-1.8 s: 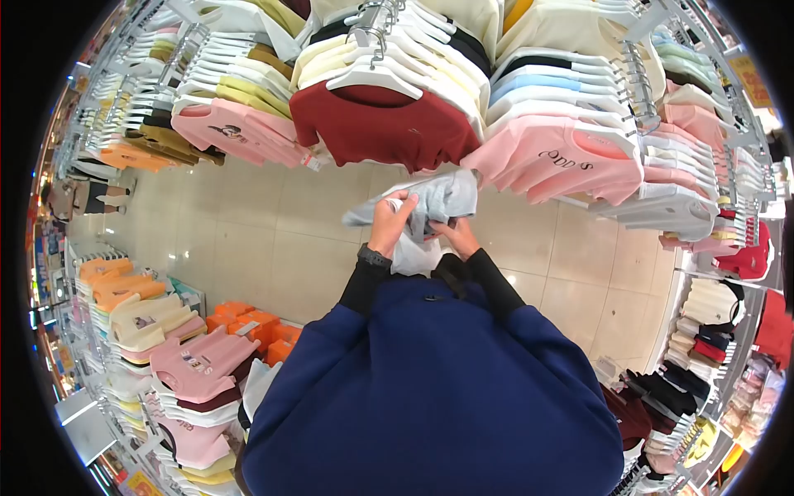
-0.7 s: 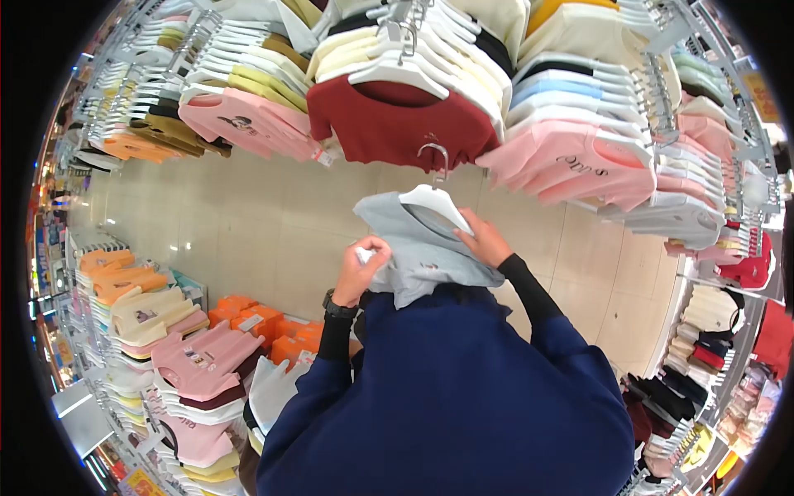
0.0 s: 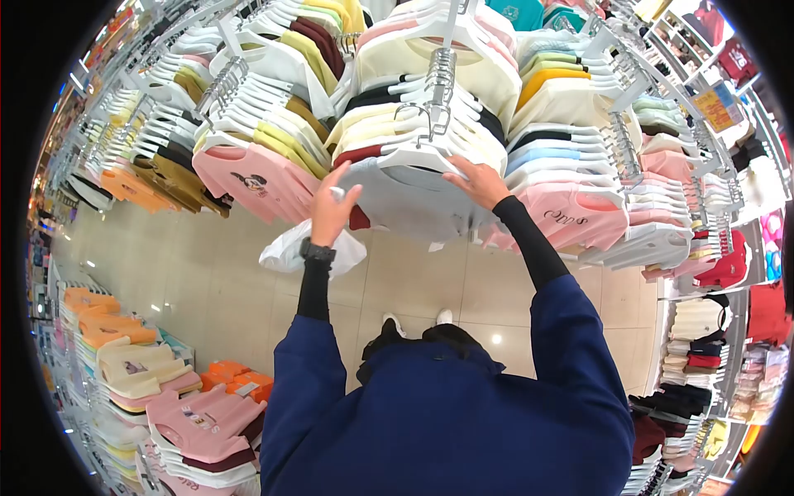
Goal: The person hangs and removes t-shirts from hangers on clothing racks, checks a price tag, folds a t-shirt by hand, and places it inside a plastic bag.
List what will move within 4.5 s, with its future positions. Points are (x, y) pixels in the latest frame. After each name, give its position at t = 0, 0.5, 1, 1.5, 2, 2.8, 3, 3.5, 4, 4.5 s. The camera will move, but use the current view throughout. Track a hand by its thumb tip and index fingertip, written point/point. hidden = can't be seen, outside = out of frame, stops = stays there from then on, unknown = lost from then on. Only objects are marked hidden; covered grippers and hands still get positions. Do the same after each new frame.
light gray t-shirt: (416, 202) (435, 216) (431, 213) (446, 197) (435, 200) (414, 210) (407, 217) (406, 204) (429, 208) (441, 211)
white plastic hanger: (419, 157) (407, 181) (420, 174) (429, 157) stops
white plastic bag: (310, 252) (380, 227) (383, 241) (406, 212) (411, 221) (374, 303) (378, 315) (411, 308) (445, 301) (448, 307)
left hand: (359, 186)/(348, 165) (394, 186)/(388, 175) (405, 177)/(399, 170) (421, 161)/(411, 157) (414, 161)/(410, 156) (377, 272)/(380, 271) (385, 271)/(392, 264) (415, 275)/(419, 277) (448, 259)/(446, 267) (440, 270)/(436, 279)
right hand: (446, 177)/(448, 161) (443, 167)/(447, 153) (432, 138)/(443, 122) (455, 165)/(457, 152) (456, 230)/(463, 220) (453, 228)/(444, 223) (457, 226)/(442, 222) (451, 225)/(437, 225) (476, 251)/(462, 248) (469, 266)/(462, 252)

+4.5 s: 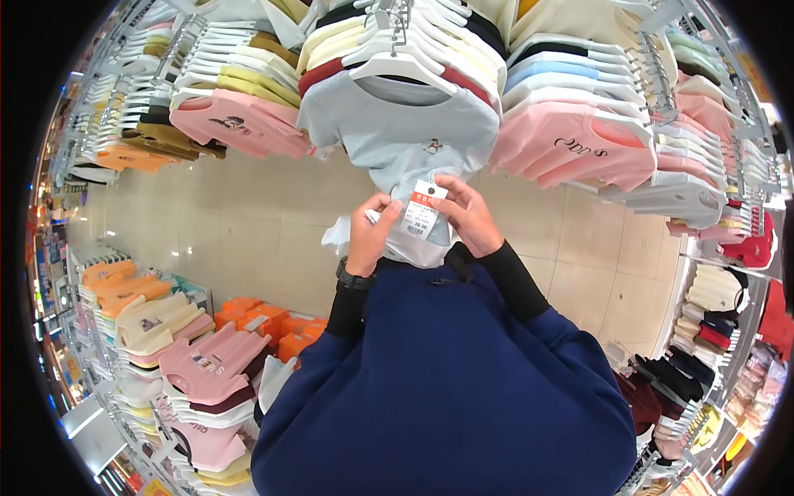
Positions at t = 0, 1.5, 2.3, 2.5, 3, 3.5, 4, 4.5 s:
left hand: (399, 204)/(397, 214) (417, 229)/(403, 197) (418, 220)/(414, 213) (421, 215)/(415, 211) (413, 205)/(408, 207) (410, 205)/(405, 205) (408, 207)/(404, 202) (411, 213)/(411, 202)
right hand: (434, 200)/(431, 181) (456, 183)/(450, 190) (442, 208)/(456, 168) (424, 229)/(440, 172) (420, 221)/(425, 194) (442, 197)/(434, 189) (436, 208)/(429, 212) (438, 207)/(434, 205)

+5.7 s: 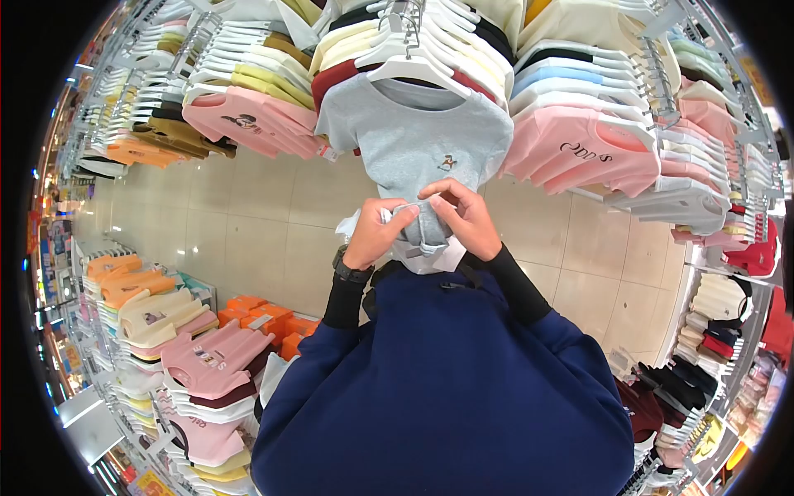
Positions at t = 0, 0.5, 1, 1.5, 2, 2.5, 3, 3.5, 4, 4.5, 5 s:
light gray t-shirt: (416, 143) (416, 143) (418, 140) (417, 138) (414, 148) (416, 130) (381, 116) (384, 127) (315, 184) (287, 200) (352, 199)
white plastic hanger: (411, 67) (411, 67) (411, 67) (411, 67) (411, 67) (411, 67) (403, 66) (369, 95) (277, 172) (278, 218) (358, 122)
white plastic bag: (418, 257) (419, 254) (420, 252) (417, 242) (348, 242) (335, 257) (342, 197) (348, 180) (353, 275) (238, 197) (282, 259)
left hand: (415, 211)/(413, 221) (416, 207)/(412, 219) (412, 200)/(414, 213) (391, 203)/(386, 193) (317, 206)/(310, 220) (311, 214)/(306, 216) (329, 139)/(331, 128) (366, 125)/(372, 118) (307, 200)/(303, 188) (271, 259)/(282, 240) (271, 181)/(276, 165)
right hand: (431, 201)/(425, 198) (436, 195)/(435, 197) (439, 209)/(439, 200) (457, 207)/(453, 192) (517, 184)/(518, 171) (480, 219)/(474, 207) (458, 107)/(465, 89) (431, 118)/(433, 105) (314, 253)/(318, 225) (328, 205)/(321, 169) (414, 151)/(434, 140)

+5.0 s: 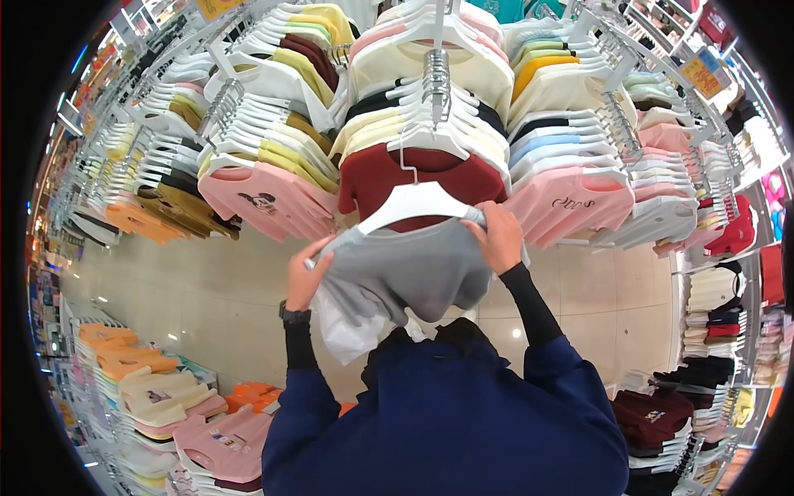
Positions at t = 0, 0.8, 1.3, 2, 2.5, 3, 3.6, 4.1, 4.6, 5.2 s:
light gray t-shirt: (416, 267) (421, 219) (425, 233) (419, 232) (421, 230) (405, 235) (485, 274) (465, 258) (413, 227) (411, 236)
white plastic hanger: (418, 200) (426, 172) (429, 173) (426, 173) (430, 171) (436, 172) (523, 234) (485, 208) (434, 159) (426, 166)
white plastic bag: (345, 329) (354, 275) (367, 289) (358, 284) (360, 295) (365, 300) (377, 313) (393, 301) (374, 315) (386, 307)
left hand: (332, 254)/(332, 240) (335, 207)/(335, 205) (336, 213)/(339, 214) (331, 211)/(334, 212) (350, 233)/(350, 230) (359, 239)/(359, 235) (375, 258)/(372, 236) (397, 246)/(394, 234) (348, 224)/(355, 225) (327, 265)/(335, 267)
right hand: (465, 222)/(479, 212) (479, 214)/(485, 201) (499, 221)/(500, 211) (503, 217)/(497, 210) (512, 212)/(517, 206) (417, 189)/(410, 185) (508, 257)/(512, 253) (506, 219)/(508, 224) (444, 157)/(451, 161) (443, 165)/(449, 158)

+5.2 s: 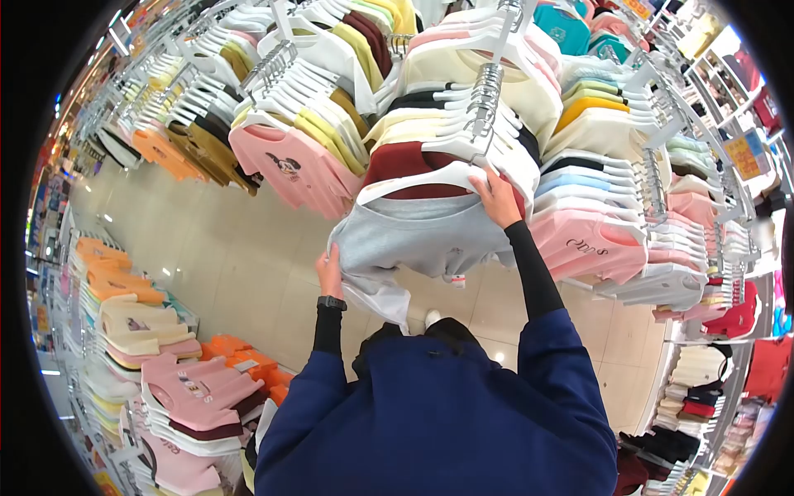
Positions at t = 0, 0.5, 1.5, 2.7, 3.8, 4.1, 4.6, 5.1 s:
light gray t-shirt: (422, 238) (428, 250) (404, 277) (358, 272) (650, 356) (660, 369) (675, 373) (691, 397)
white plastic bag: (380, 300) (401, 322) (399, 329) (286, 340) (611, 363) (630, 358) (686, 342) (684, 375)
left hand: (334, 244)/(341, 248) (360, 267)/(365, 271) (373, 279)/(373, 286) (293, 296)/(286, 294) (649, 311)/(643, 314) (671, 347)/(664, 349) (681, 368)/(681, 370) (689, 390)/(692, 390)
right hand: (471, 179)/(478, 173) (475, 175)/(480, 171) (454, 248)/(462, 235) (438, 238)/(436, 225) (664, 393)/(665, 391) (670, 386)/(664, 389) (679, 376)/(675, 374) (693, 390)/(692, 391)

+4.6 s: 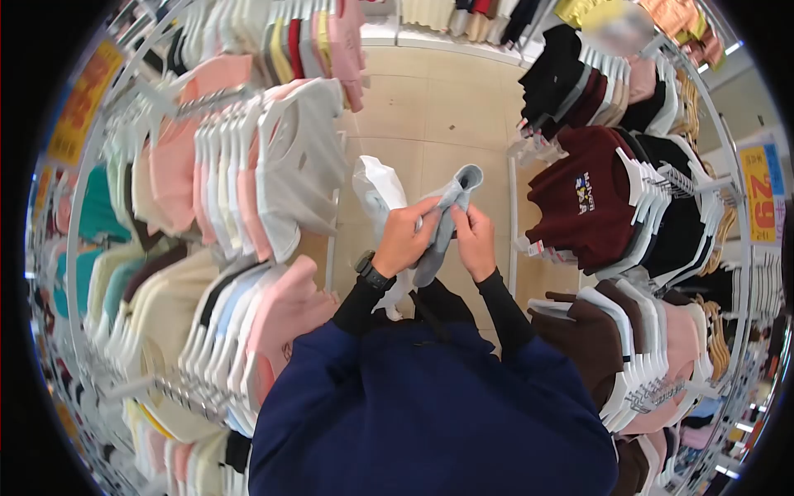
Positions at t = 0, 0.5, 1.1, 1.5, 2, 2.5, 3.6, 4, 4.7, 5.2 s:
light gray t-shirt: (444, 223) (494, 104) (467, 29) outside outside outside outside outside outside (212, 0)
white plastic bag: (381, 205) (449, 152) (437, 42) (401, 21) outside outside outside outside outside outside
left hand: (436, 213)/(440, 199) (479, 111)/(481, 98) (455, 28)/(457, 21) outside outside outside outside outside outside outside/(210, 3)
right hand: (453, 206)/(447, 209) (482, 106)/(483, 105) (480, 21)/(481, 15) outside outside outside outside outside outside outside/(209, 5)

